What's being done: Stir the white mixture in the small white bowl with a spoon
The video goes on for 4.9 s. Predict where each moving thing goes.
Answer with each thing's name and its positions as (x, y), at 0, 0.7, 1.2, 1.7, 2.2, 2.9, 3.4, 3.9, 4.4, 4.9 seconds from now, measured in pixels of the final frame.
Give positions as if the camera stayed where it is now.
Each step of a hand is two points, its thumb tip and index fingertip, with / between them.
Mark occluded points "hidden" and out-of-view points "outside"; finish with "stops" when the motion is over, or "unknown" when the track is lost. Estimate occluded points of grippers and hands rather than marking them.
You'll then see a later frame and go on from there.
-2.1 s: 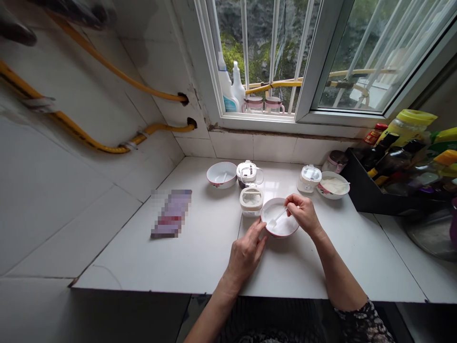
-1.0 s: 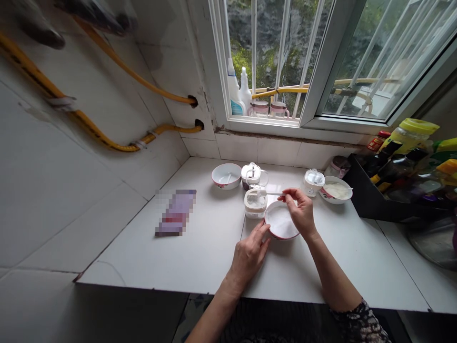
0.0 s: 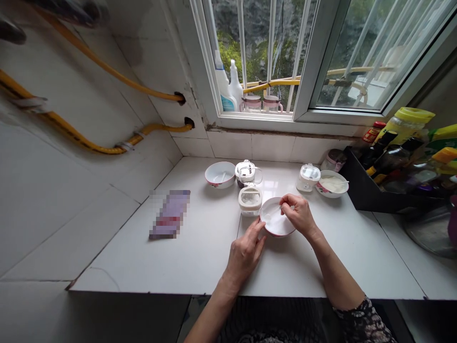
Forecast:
small white plastic spoon: (277, 214) (279, 205) (259, 199) (282, 210) (281, 212) (270, 194) (269, 196) (275, 216) (281, 210) (273, 195)
right hand: (285, 205)/(280, 209) (292, 198)/(289, 199) (271, 203)/(262, 204) (292, 202)/(287, 206) (291, 202)/(287, 206) (284, 192)/(281, 192) (284, 197)/(277, 196) (284, 206)/(280, 211) (292, 201)/(288, 203) (286, 190)/(283, 191)

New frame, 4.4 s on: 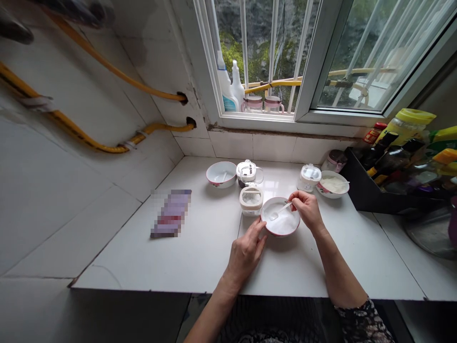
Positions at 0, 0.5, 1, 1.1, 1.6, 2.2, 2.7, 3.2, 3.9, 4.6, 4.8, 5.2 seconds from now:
small white plastic spoon: (281, 210) (274, 195) (268, 195) (277, 199) (276, 216) (280, 209) (280, 211) (281, 205) (266, 196) (277, 215) (282, 210) (281, 201)
right hand: (293, 201)/(289, 203) (287, 190)/(284, 191) (282, 196)/(275, 195) (291, 194)/(285, 195) (285, 206)/(281, 210) (291, 201)/(287, 204) (290, 202)/(286, 204) (294, 199)/(290, 199) (279, 197)/(272, 196) (286, 205)/(282, 210) (293, 200)/(289, 203) (294, 195)/(290, 196)

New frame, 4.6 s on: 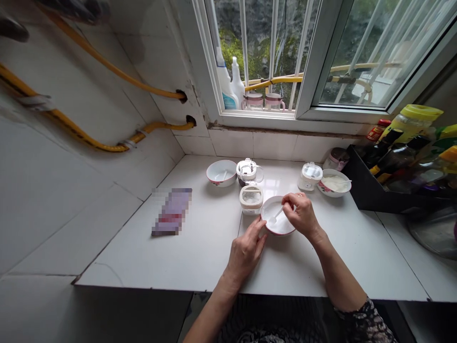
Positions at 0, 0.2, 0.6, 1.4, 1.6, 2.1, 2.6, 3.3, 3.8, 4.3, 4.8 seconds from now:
small white plastic spoon: (278, 214) (282, 209) (282, 200) (286, 209) (283, 218) (285, 213) (284, 213) (282, 214) (281, 200) (260, 197) (284, 211)
right hand: (286, 204)/(283, 209) (294, 199)/(290, 202) (295, 194)/(291, 195) (297, 200)/(292, 204) (290, 206)/(286, 211) (293, 201)/(289, 206) (293, 201)/(289, 204) (290, 202)/(287, 207) (293, 193)/(290, 193) (272, 201)/(262, 202) (290, 203)/(287, 208)

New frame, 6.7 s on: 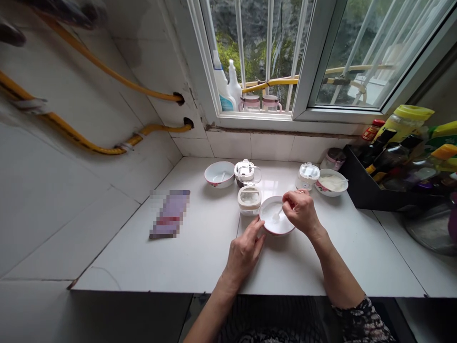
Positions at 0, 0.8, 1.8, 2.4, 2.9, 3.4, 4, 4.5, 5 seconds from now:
small white plastic spoon: (279, 212) (280, 210) (270, 191) (280, 203) (278, 210) (280, 205) (258, 198) (282, 203) (278, 207)
right hand: (288, 202)/(284, 207) (289, 201)/(286, 203) (283, 189)/(279, 187) (291, 196)/(285, 200) (287, 200)/(283, 205) (292, 197)/(288, 199) (270, 201)/(260, 203) (290, 198)/(285, 202) (289, 199)/(284, 201)

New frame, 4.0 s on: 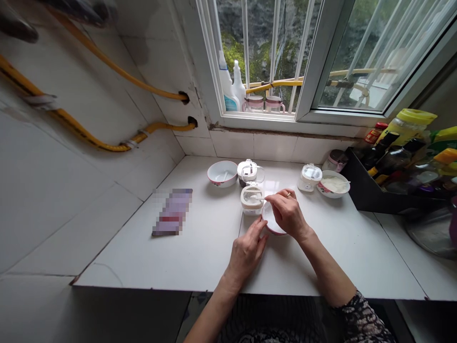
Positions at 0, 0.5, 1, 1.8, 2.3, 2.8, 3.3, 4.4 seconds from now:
small white plastic spoon: (261, 198) (285, 204) (281, 207) (273, 193) (274, 191) (277, 214) (282, 210) (270, 192)
right hand: (273, 201)/(263, 203) (293, 199)/(288, 203) (292, 200)/(287, 202) (287, 190)/(283, 190) (290, 192)/(283, 190) (286, 206)/(282, 210) (294, 200)/(289, 203) (283, 194)/(276, 193)

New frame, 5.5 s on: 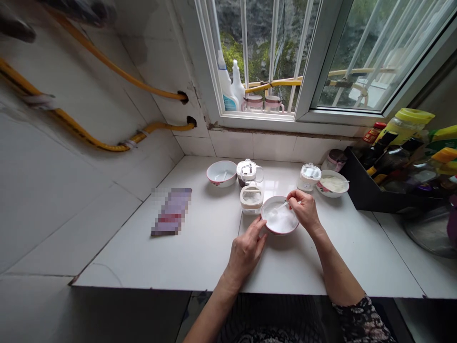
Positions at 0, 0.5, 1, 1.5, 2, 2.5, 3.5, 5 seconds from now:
small white plastic spoon: (281, 208) (280, 208) (281, 204) (260, 196) (287, 203) (282, 214) (261, 197) (279, 201)
right hand: (291, 200)/(287, 202) (291, 199)/(287, 203) (294, 197)/(290, 198) (272, 198)/(265, 198) (299, 196)/(295, 200) (290, 203)/(288, 208) (273, 199)/(265, 200) (291, 195)/(288, 196)

